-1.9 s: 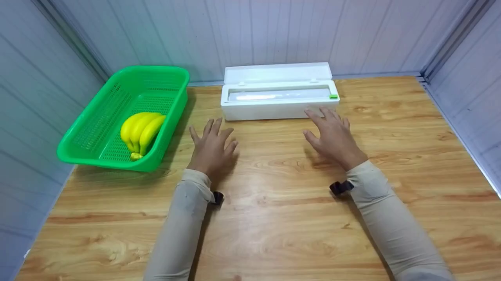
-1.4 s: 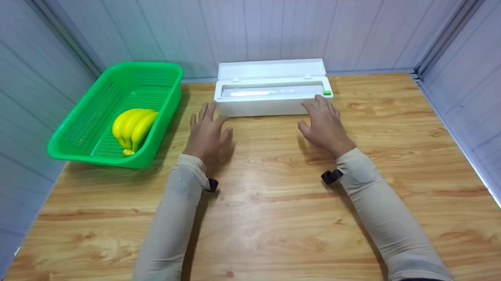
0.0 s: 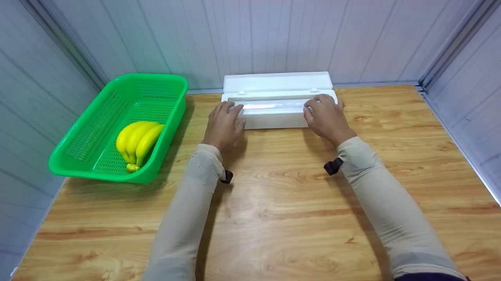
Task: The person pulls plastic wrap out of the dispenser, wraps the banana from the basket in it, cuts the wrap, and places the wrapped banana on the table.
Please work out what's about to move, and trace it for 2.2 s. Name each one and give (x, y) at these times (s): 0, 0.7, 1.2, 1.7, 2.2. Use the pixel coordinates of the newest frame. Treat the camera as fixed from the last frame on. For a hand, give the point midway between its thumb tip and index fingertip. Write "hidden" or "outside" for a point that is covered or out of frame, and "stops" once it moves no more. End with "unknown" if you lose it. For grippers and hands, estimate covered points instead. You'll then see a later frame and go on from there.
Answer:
left hand: (241, 111) (245, 106) (243, 102) (240, 100) (239, 100)

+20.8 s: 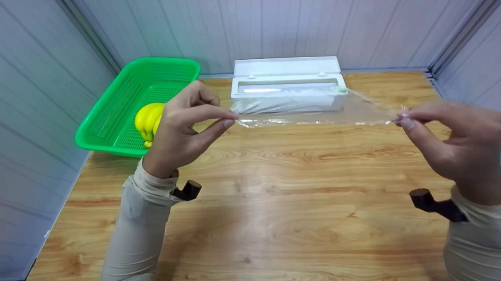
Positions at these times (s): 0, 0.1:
right hand: (402, 113) (398, 124)

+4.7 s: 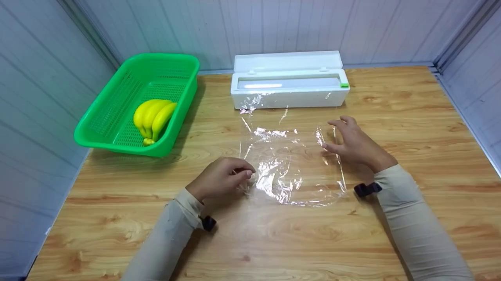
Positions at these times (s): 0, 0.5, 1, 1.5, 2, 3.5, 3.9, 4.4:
left hand: (250, 171) (246, 170) (238, 166) (219, 154) (189, 137) (156, 122) (147, 117) (149, 117)

